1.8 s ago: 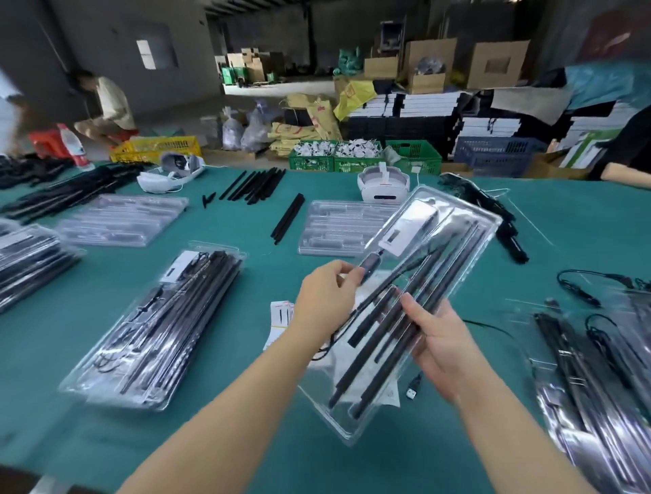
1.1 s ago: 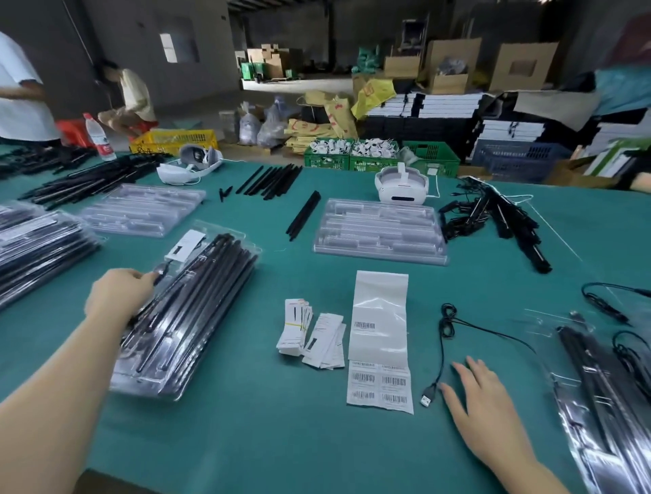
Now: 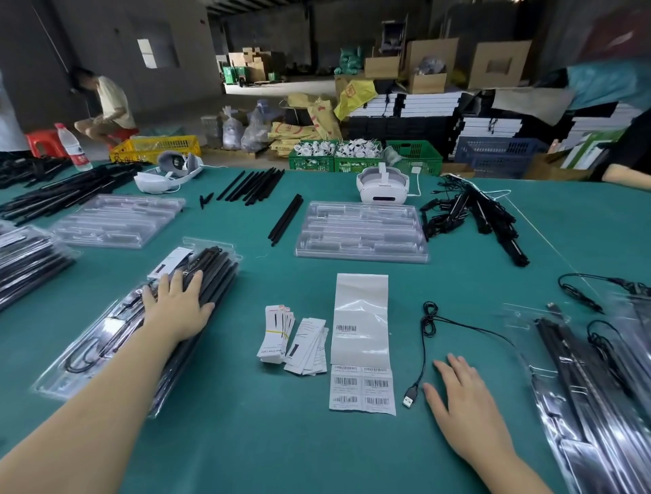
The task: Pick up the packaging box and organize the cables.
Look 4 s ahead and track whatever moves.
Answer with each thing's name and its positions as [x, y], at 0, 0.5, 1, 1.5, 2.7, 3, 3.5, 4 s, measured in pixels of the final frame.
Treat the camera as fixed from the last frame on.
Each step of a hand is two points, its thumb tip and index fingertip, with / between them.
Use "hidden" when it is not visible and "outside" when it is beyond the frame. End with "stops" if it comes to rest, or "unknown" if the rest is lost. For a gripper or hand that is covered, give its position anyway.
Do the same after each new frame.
clear blister pack of black light bars: [585, 405] [585, 405] [556, 427] [521, 404] stops
black USB cable: [428, 323] [428, 323] [411, 321] [405, 321] [423, 317] [425, 326] stops
left hand: [211, 301]/[196, 270] [415, 356]/[423, 332] [409, 363]/[416, 358] [413, 333]/[408, 338] [402, 315]/[417, 307] [399, 330]/[424, 323] [388, 323]/[401, 317] [391, 318]/[387, 302]
right hand: [426, 383]/[437, 358] [506, 367]/[532, 343] [467, 387]/[491, 352] [466, 349]/[455, 335] [418, 320]/[408, 323] [421, 322]/[411, 320] [422, 314]/[416, 322] [417, 321]/[417, 327]

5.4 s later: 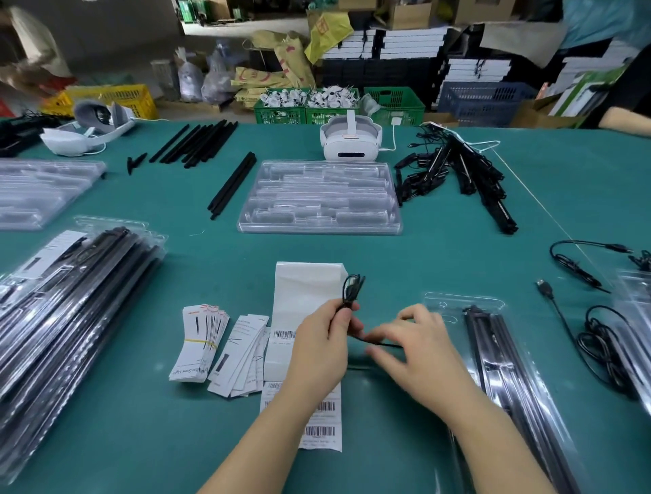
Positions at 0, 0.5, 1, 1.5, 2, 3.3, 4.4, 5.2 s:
black USB cable: [351, 296] [395, 334] [399, 333] [402, 334] [399, 340] [414, 351] [419, 352] [418, 348]
left hand: [341, 310]/[360, 309] [368, 333]/[383, 325] [382, 339]/[388, 320] [361, 388]/[376, 361] [391, 343]/[378, 351] [427, 341]/[409, 360] [425, 345]/[415, 359] [420, 342]/[415, 354]
right hand: [367, 347]/[365, 337] [393, 342]/[381, 340] [397, 348]/[387, 328] [398, 349]/[390, 317] [390, 350]/[382, 333] [420, 322]/[415, 312] [422, 320]/[417, 310] [415, 334]/[435, 294]

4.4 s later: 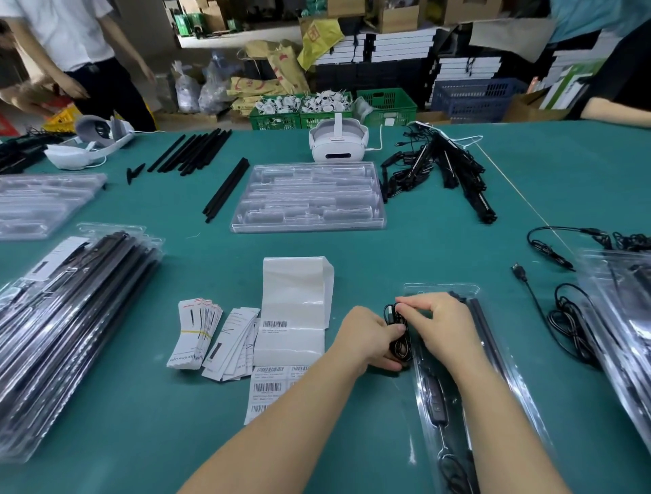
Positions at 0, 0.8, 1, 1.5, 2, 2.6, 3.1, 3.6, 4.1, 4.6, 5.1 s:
black USB cable: [398, 334] [397, 330] [397, 331] [400, 328] [404, 322] [404, 323] [402, 323] [408, 317] [412, 318] [414, 318] [417, 315]
left hand: [403, 327]/[393, 340] [399, 325]/[394, 336] [400, 324]/[395, 337] [403, 326]/[395, 337] [403, 310]/[396, 327] [401, 321]/[401, 326] [400, 314]/[397, 327] [408, 309]/[402, 324] [410, 322]/[409, 310] [412, 319]/[418, 320] [411, 312]/[424, 307]
right hand: [400, 304]/[396, 296] [395, 319]/[415, 281] [396, 317]/[413, 280] [402, 314]/[414, 281] [404, 309]/[414, 280] [405, 312]/[414, 282] [408, 314]/[415, 282] [434, 300]/[421, 288] [437, 300]/[420, 290] [438, 299]/[421, 289] [442, 300]/[422, 289]

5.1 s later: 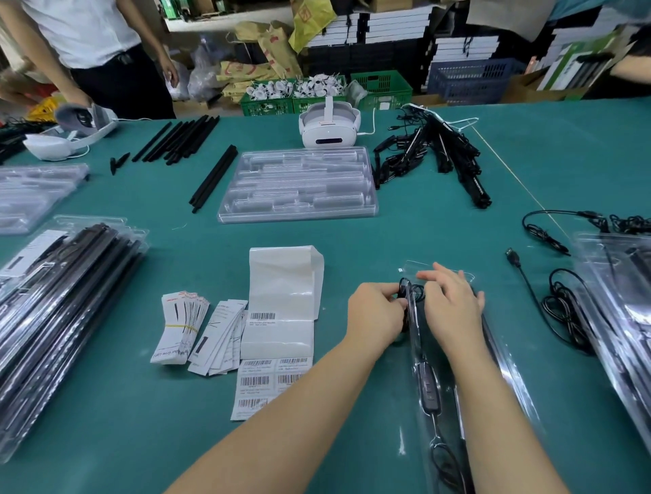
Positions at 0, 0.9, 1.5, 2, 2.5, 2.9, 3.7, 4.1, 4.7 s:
left hand: [402, 301]/[416, 295] [398, 299]/[405, 300] [398, 311]/[408, 307] [400, 311]/[406, 300] [391, 306]/[403, 302] [310, 281]/[313, 285] [250, 292]/[250, 267] [221, 320]/[207, 323] [222, 319]/[211, 311]
right hand: [434, 288]/[414, 277] [434, 288]/[414, 278] [428, 294]/[413, 280] [427, 295]/[413, 280] [409, 292]/[412, 281] [409, 296]/[415, 284] [411, 296]/[398, 288] [410, 298]/[398, 290] [398, 298]/[410, 290]

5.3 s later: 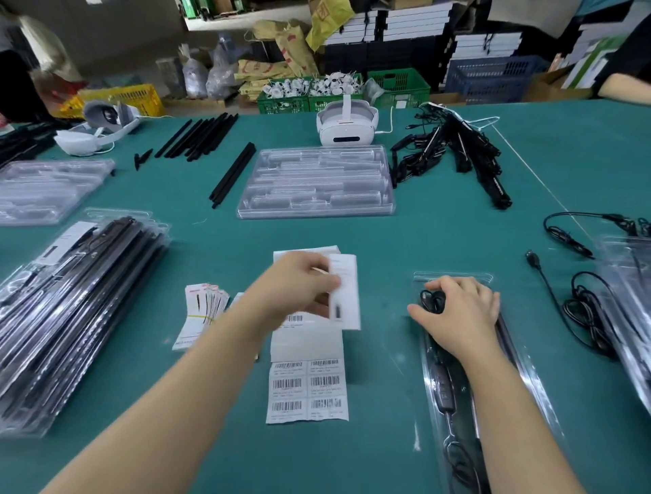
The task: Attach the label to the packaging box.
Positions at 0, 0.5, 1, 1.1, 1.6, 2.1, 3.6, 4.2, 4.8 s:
small white label card: [344, 291] [401, 305] [402, 300] [407, 306] [409, 306] [414, 305] [415, 298] [401, 292] [400, 301]
left hand: [334, 282]/[338, 283] [391, 301]/[399, 296] [391, 295]/[395, 291] [397, 298]/[402, 291] [397, 298]/[401, 293] [399, 298]/[407, 297] [398, 296]/[415, 291] [393, 294]/[403, 288] [385, 301]/[400, 292]
right hand: [409, 307]/[426, 289] [418, 302]/[426, 286] [421, 300]/[428, 284] [420, 299]/[428, 284] [421, 298]/[429, 284] [421, 298]/[429, 283] [425, 293]/[433, 281] [415, 298]/[428, 274] [421, 301]/[425, 272]

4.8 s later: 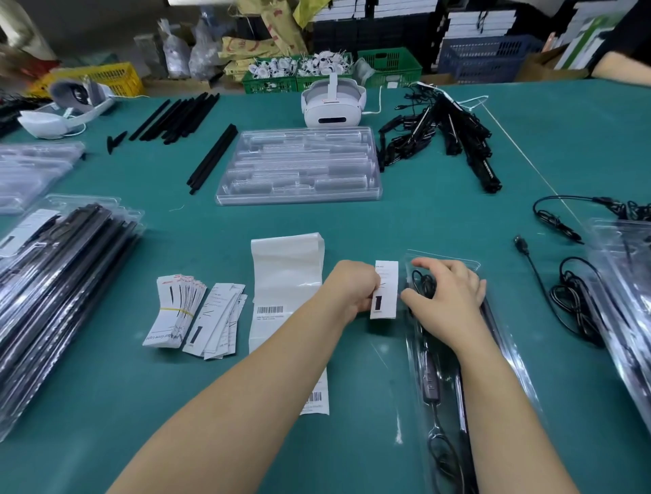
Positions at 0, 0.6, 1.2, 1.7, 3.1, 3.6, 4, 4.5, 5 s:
small white label card: [384, 289] [391, 286] [391, 280] [393, 285] [398, 269] [400, 277] [402, 283] [403, 283] [417, 291]
left hand: [369, 290]/[385, 280] [379, 288]/[400, 276] [373, 284]/[398, 274] [394, 284]/[406, 277] [388, 271]/[400, 265] [393, 277]/[413, 268] [403, 289]/[415, 278] [398, 280]/[399, 284] [412, 264]/[418, 272]
right hand: [406, 289]/[411, 259] [405, 285]/[412, 259] [408, 285]/[412, 258] [407, 286]/[412, 259] [414, 281]/[414, 257] [412, 284]/[412, 258] [409, 280]/[413, 257] [409, 283]/[411, 258] [410, 277]/[414, 257]

